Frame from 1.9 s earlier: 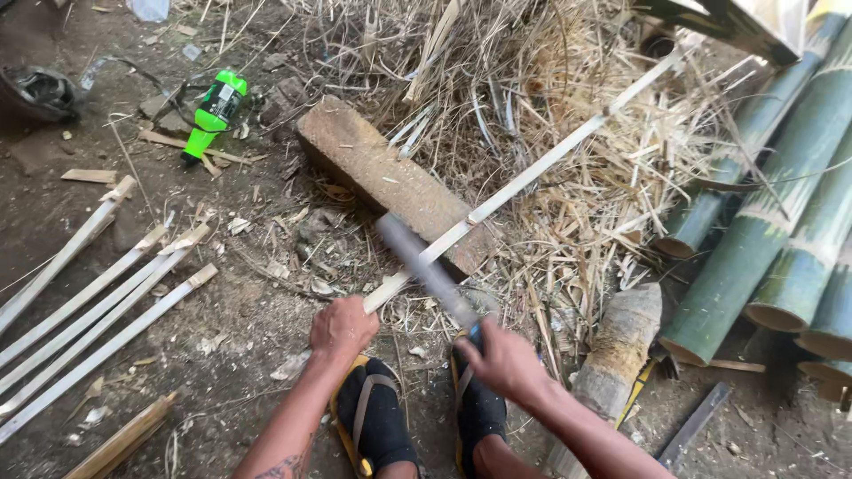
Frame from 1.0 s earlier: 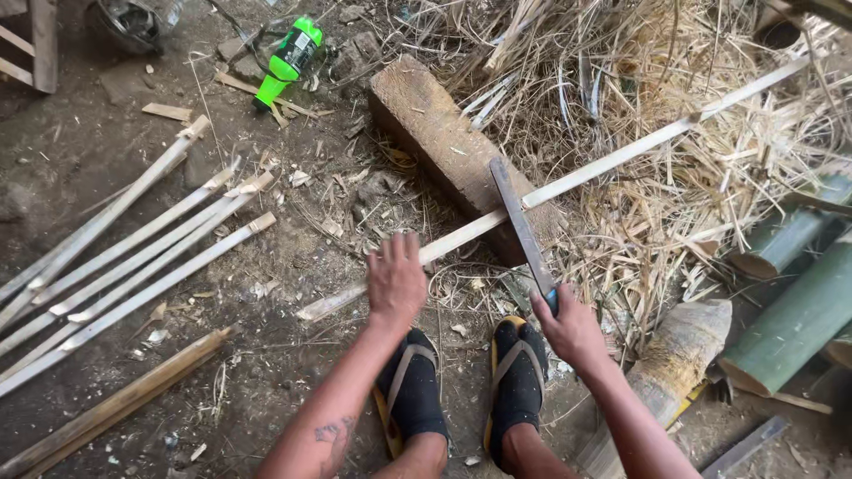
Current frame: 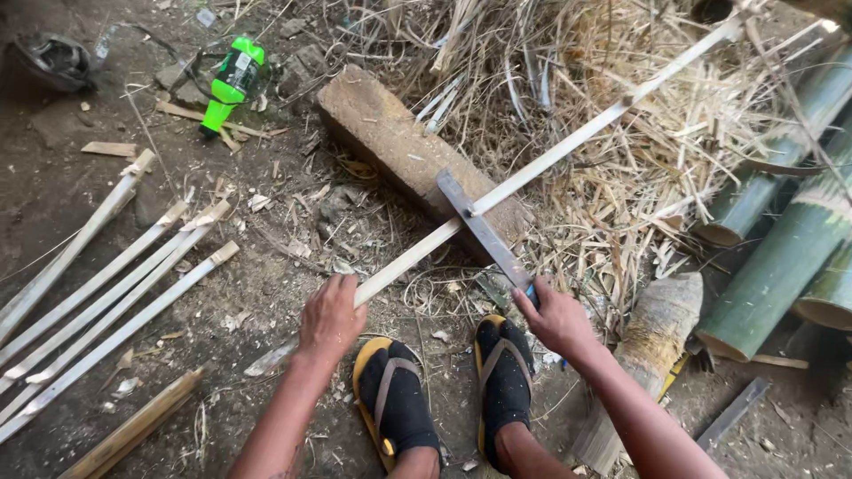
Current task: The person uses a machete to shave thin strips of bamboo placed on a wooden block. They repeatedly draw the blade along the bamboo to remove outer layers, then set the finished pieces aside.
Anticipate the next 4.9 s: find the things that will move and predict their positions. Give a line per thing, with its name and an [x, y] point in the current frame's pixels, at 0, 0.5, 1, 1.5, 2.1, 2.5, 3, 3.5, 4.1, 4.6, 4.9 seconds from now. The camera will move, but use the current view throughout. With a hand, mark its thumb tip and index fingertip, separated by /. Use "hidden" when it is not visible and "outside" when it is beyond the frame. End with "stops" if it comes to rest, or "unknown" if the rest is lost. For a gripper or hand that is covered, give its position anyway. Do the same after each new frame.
machete with blue handle: [489, 241] [466, 275] [439, 316] [464, 273] [487, 238] [500, 238] [475, 258] [444, 291] [527, 212] [470, 260] [544, 206]
long pale bamboo strip: [506, 190] [507, 167] [487, 163] [482, 162] [512, 190] [519, 202] [497, 223] [451, 252] [432, 252] [434, 268] [422, 277]
left hand: [352, 302]/[348, 287] [380, 249]/[380, 248] [330, 267]/[332, 267] [384, 272]/[384, 278] [362, 301]/[359, 299] [338, 315]/[331, 315] [416, 264]/[407, 271] [336, 315]/[324, 332] [430, 263]/[413, 265] [366, 305]/[363, 305] [331, 327]/[329, 331]
right hand: [513, 293]/[534, 300] [495, 336]/[514, 326] [488, 357]/[504, 328] [491, 323]/[501, 337] [521, 292]/[538, 297] [529, 293]/[547, 293] [504, 303]/[520, 305] [496, 317]/[507, 297] [535, 263]/[552, 282] [503, 307]/[512, 306] [551, 250]/[568, 257]

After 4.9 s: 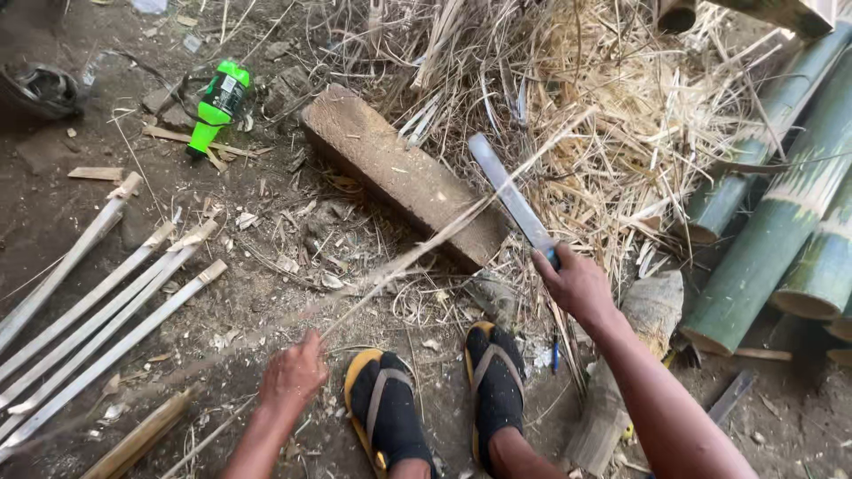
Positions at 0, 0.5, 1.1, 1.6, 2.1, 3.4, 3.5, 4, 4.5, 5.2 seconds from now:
machete with blue handle: [516, 206] [542, 177] [508, 248] [525, 248] [496, 268] [516, 260] [537, 254] [507, 267] [515, 265] [547, 247]
long pale bamboo strip: [386, 281] [373, 274] [348, 267] [348, 267] [348, 267] [348, 267] [348, 267] [348, 267] [352, 260] [374, 270]
thin bamboo sliver: [266, 339] [300, 271] [287, 294] [399, 247] [443, 269] [421, 261] [433, 252] [471, 222] hidden hidden
left hand: [317, 338]/[315, 343] [288, 360]/[286, 355] [271, 318]/[261, 295] [383, 267]/[395, 251] [422, 277]/[424, 272] [375, 281]/[387, 279] [380, 289]/[391, 287] [411, 253]/[433, 242] [296, 339]/[281, 327] [423, 256]/[409, 233]
right hand: [525, 248]/[544, 254] [548, 228]/[563, 242] [504, 303]/[519, 317] [497, 337]/[500, 316] [487, 336]/[491, 344] [491, 341]/[499, 339] [500, 332]/[507, 330] [487, 335]/[490, 341] [485, 342]/[490, 342] [511, 312]/[518, 314]

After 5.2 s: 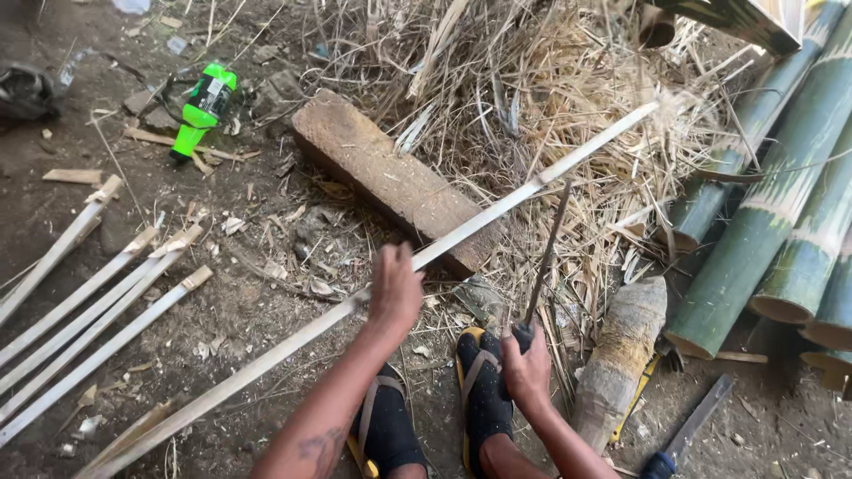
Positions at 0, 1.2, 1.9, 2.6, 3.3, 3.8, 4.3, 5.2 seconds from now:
machete with blue handle: [543, 269] [407, 318] [458, 257] [443, 260] [408, 295] [453, 246] [424, 275] [429, 278]
long pale bamboo strip: [373, 290] [435, 242] [421, 254] [443, 239] [455, 232] [444, 224] [404, 272] [374, 291]
left hand: [419, 273]/[405, 250] [304, 334]/[303, 343] [306, 352]/[304, 352] [355, 319]/[346, 321] [311, 349]/[303, 352] [353, 308]/[340, 306] [312, 339]/[308, 340] [325, 319]/[318, 318]
right hand: [506, 333]/[513, 335] [465, 349]/[485, 338] [490, 314]/[507, 312] [477, 316]/[499, 312] [447, 343]/[470, 330] [467, 315]/[484, 321] [462, 327]/[477, 317] [472, 327]/[487, 315]

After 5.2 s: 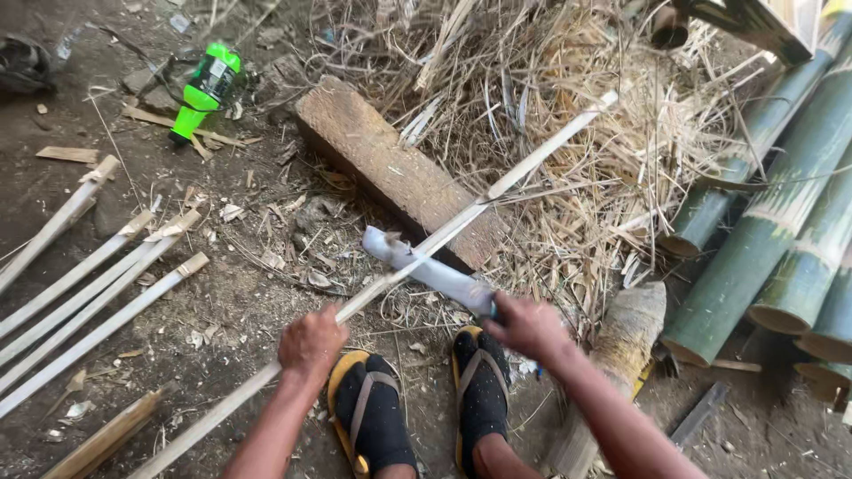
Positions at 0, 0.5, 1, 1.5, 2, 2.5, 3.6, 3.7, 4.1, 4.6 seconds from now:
machete with blue handle: [437, 275] [484, 241] [452, 271] [408, 302] [469, 251] [480, 247] [430, 267] [391, 306] [450, 249] [422, 295]
long pale bamboo strip: [379, 286] [392, 277] [386, 292] [373, 289] [361, 284] [361, 286] [342, 316] [341, 314] [346, 304] [348, 311]
left hand: [330, 311]/[323, 310] [325, 338]/[327, 332] [323, 345]/[316, 342] [315, 339]/[308, 343] [299, 342]/[295, 341] [367, 288]/[361, 296] [322, 325]/[320, 315] [317, 325]/[312, 329] [323, 330]/[325, 336] [313, 337]/[314, 343]
right hand: [477, 327]/[492, 315] [504, 305]/[514, 311] [482, 331]/[497, 323] [462, 352]/[478, 335] [493, 311]/[515, 310] [489, 308]/[515, 311] [466, 316]/[483, 306] [448, 340]/[469, 324] [481, 304]/[498, 309] [477, 320]/[491, 317]

